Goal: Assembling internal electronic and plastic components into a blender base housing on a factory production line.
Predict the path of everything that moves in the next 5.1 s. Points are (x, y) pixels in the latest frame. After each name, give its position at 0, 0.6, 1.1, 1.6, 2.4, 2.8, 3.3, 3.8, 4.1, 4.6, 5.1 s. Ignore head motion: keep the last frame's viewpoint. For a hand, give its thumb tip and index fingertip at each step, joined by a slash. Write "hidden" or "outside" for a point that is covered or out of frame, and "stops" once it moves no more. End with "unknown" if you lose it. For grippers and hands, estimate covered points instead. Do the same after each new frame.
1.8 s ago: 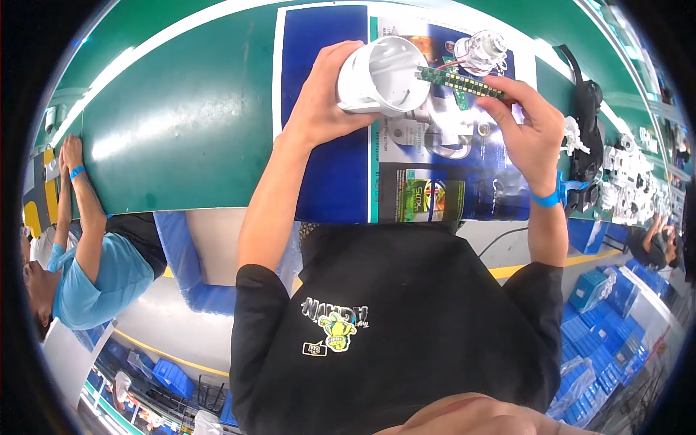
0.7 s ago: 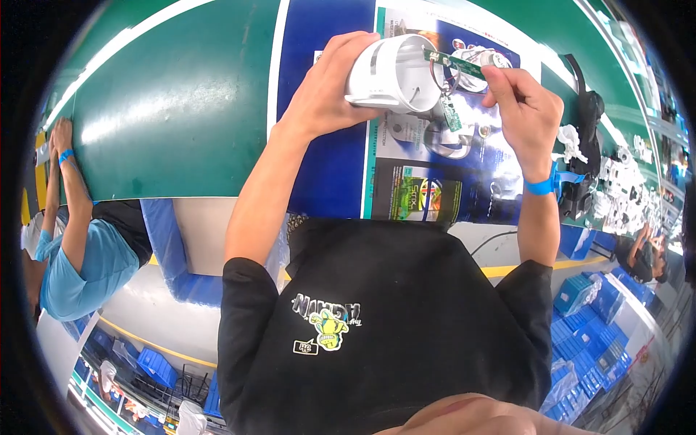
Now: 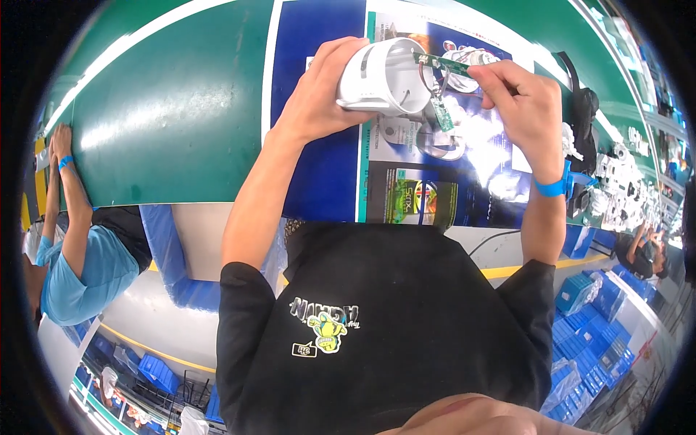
white cylindrical blender housing: (384, 77) (388, 81) (389, 80) (384, 77) (383, 75) (382, 75) (378, 84) (373, 87) (370, 87) (374, 83) (380, 89)
green LED circuit board: (444, 64) (424, 64) (411, 63) (407, 60) (402, 57) (400, 58) (392, 68) hidden hidden hidden hidden
long green control circuit board: (443, 115) (452, 113) (451, 112) (448, 104) (441, 122) (438, 123) (424, 113) (417, 133) (413, 136) (398, 121) hidden
white plastic motor assembly: (470, 67) (470, 67) (470, 67) (470, 67) (454, 87) (445, 95) stops
left hand: (369, 107)/(370, 43) (372, 113)/(379, 50) (368, 113)/(378, 48) (367, 110)/(371, 43) (366, 101)/(370, 43) (366, 102)/(369, 44) (365, 113)/(370, 49) (364, 110)/(368, 49) (365, 110)/(365, 51) (365, 103)/(369, 50) (364, 104)/(378, 55)
right hand: (471, 70)/(475, 73) (439, 65)/(436, 50) (467, 135)/(482, 110) (445, 132)/(466, 115) (474, 117)/(467, 134) (472, 126)/(468, 135) (447, 125)/(458, 125) (439, 159)/(455, 156) (438, 160)/(452, 162) (414, 152)/(423, 135) (414, 131)/(398, 50)

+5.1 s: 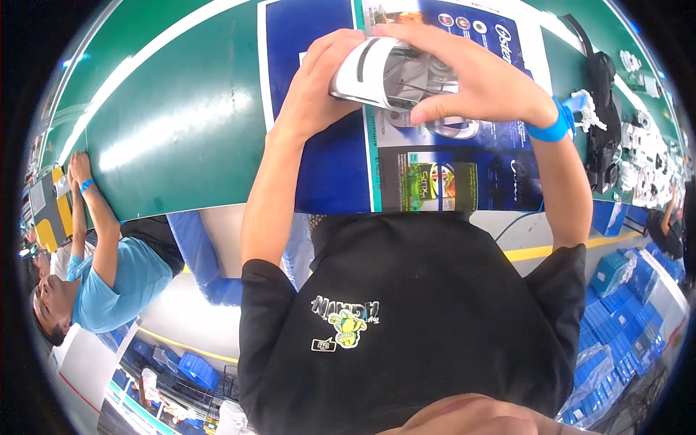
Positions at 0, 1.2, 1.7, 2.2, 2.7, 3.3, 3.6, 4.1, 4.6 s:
white cylindrical blender housing: (375, 74) (376, 74) (374, 68) (371, 75) (366, 71) (360, 72) (361, 76) (367, 92) (348, 94)
white plastic motor assembly: (439, 78) (445, 121) (453, 105) (431, 93) (413, 75) (406, 77) (408, 89) (404, 129) (385, 96)
left hand: (366, 91)/(366, 40) (365, 95)/(368, 39) (364, 92)/(357, 35) (372, 98)/(363, 44) (368, 92)/(358, 40) (370, 90)/(354, 43) (369, 81)/(350, 51) (379, 94)/(349, 69) (388, 107)/(347, 54)
right hand: (415, 113)/(382, 31) (402, 81)/(368, 10) (433, 138)/(483, 92) (411, 126)/(453, 51) (391, 109)/(422, 32) (398, 113)/(415, 33) (403, 123)/(416, 44) (401, 161)/(424, 81) (384, 158)/(402, 57)

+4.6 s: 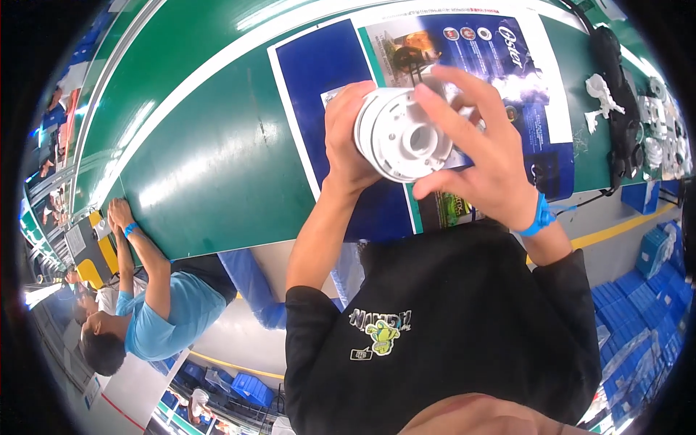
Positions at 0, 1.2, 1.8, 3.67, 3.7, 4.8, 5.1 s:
white cylindrical blender housing: (375, 130) (460, 189) (493, 229) (478, 276) (476, 278) (479, 297) (493, 281)
white plastic motor assembly: (409, 136) (482, 137) hidden hidden hidden hidden (513, 256)
left hand: (415, 134)/(366, 95) (456, 235)/(505, 143) (487, 272)/(516, 209) (453, 311)/(477, 275) (451, 311)/(475, 276) (464, 339)/(485, 293) (478, 325)/(517, 243)
right hand: (417, 193)/(417, 96) (478, 113)/(427, 136) (529, 237)/(465, 178) (478, 291)/(454, 245) (478, 290)/(455, 245) (477, 325)/(467, 259) (517, 221)/(474, 231)

